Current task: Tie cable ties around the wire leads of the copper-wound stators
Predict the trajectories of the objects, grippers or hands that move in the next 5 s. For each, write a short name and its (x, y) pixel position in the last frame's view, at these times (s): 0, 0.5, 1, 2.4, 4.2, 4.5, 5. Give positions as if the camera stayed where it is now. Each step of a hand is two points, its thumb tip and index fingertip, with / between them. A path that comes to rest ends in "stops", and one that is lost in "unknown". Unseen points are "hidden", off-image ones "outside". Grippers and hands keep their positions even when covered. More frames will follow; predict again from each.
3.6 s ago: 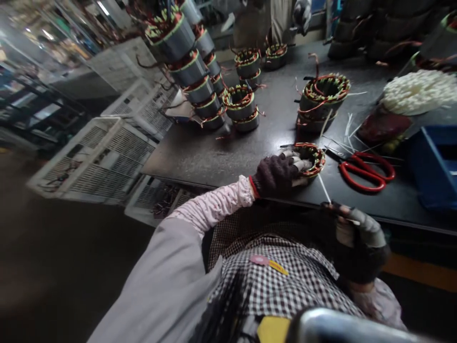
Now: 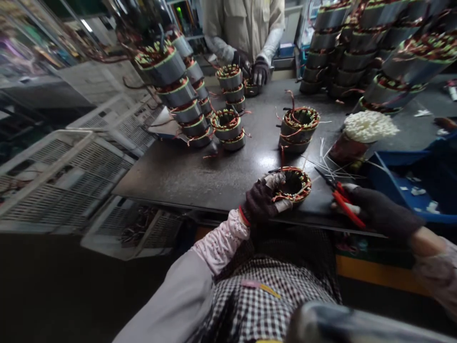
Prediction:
copper-wound stator: (292, 186) (290, 184) (294, 182) (308, 105) stops
copper-wound stator: (226, 124) (226, 124) (226, 124) (227, 124) (296, 182) (296, 187) (295, 188)
red-handled scissors: (341, 196) (335, 207) (334, 186) stops
left hand: (292, 201)/(288, 178) (293, 200)/(286, 178) (297, 208)/(297, 188) (238, 140)/(230, 133) (283, 194)/(287, 192) (302, 203)/(298, 198) (295, 195)/(295, 184)
right hand: (330, 199)/(340, 190) (333, 214)/(332, 200) (331, 188)/(335, 185) (333, 187)/(329, 182) (365, 136)/(366, 136) unknown

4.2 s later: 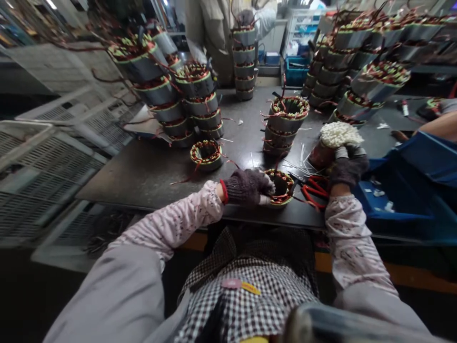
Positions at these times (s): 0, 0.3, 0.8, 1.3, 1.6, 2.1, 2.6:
white cable tie: hidden hidden (287, 219) (285, 210) (288, 207) (287, 202) hidden
left hand: (266, 199)/(269, 197) (282, 208)/(279, 203) (277, 201)/(276, 190) (280, 204)/(283, 200) (282, 204)/(284, 200) stops

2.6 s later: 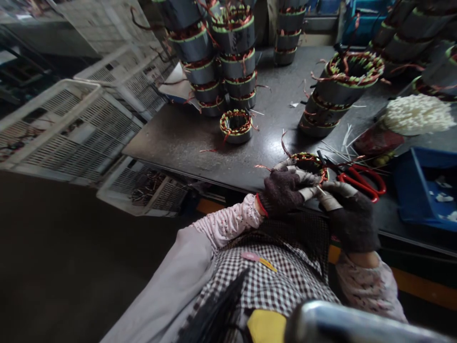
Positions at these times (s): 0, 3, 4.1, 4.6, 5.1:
copper-wound stator: (308, 172) (301, 167) (300, 166) (295, 168) (301, 169)
left hand: (315, 189)/(317, 185) (300, 175)/(299, 165) (303, 179)/(305, 174) (306, 192)/(306, 182) (309, 188)/(318, 172)

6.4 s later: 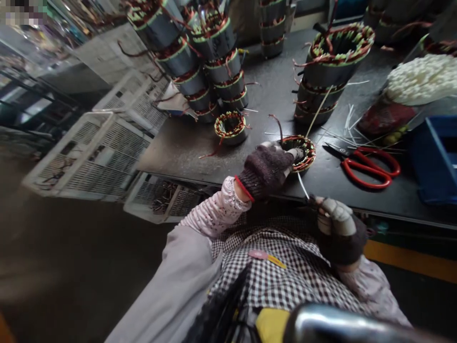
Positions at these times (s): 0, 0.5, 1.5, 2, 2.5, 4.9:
red-handled scissors: (364, 166) (364, 166) (364, 166) (364, 166) (364, 166) (344, 165)
white cable tie: (365, 146) (298, 167) (302, 168) hidden hidden hidden
left hand: (291, 164)/(299, 151) (291, 161)/(298, 150) (297, 168)/(304, 164) (292, 164)/(291, 147) (293, 170)/(295, 168) (300, 186)/(297, 163)

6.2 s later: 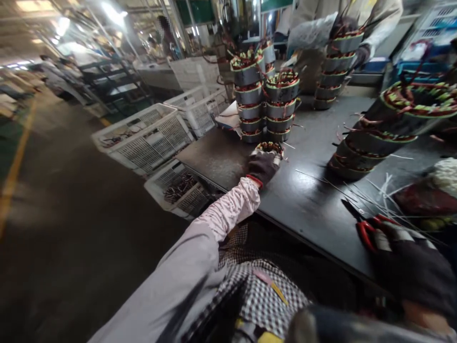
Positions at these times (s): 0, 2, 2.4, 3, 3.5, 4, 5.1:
copper-wound stator: (269, 154) (320, 203) (322, 202) (320, 200) (320, 199) (320, 200) (323, 204)
white cable tie: hidden (327, 246) (327, 212) (330, 221) (331, 218) (333, 221) (365, 213)
left hand: (279, 159)/(274, 160) (320, 215)/(324, 210) (321, 212)/(324, 203) (328, 218)/(328, 214) (326, 219)/(329, 214) (328, 220)/(330, 215) (300, 204)/(310, 217)
right hand: (374, 231)/(376, 226) (349, 278)/(346, 265) (334, 239)/(335, 234) (331, 223)/(333, 221) (331, 223)/(332, 221) (337, 220)/(337, 220) (353, 217)/(358, 207)

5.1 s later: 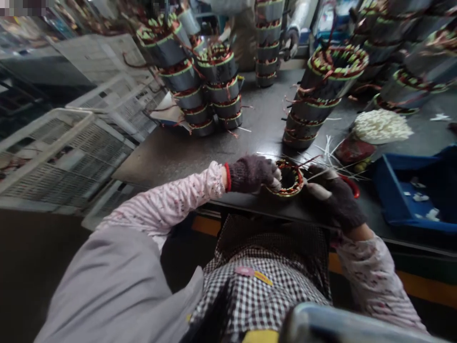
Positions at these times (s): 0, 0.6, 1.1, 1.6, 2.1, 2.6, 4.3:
white cable tie: (318, 174) (268, 152) stops
white cable tie: hidden hidden (295, 206) (291, 183) (290, 183) (290, 197) hidden
left hand: (267, 184)/(278, 193) (288, 196)/(290, 192) (282, 186)/(282, 176) (284, 185)/(284, 178) (286, 185)/(286, 177) (288, 186)/(289, 180) (293, 193)/(291, 191)

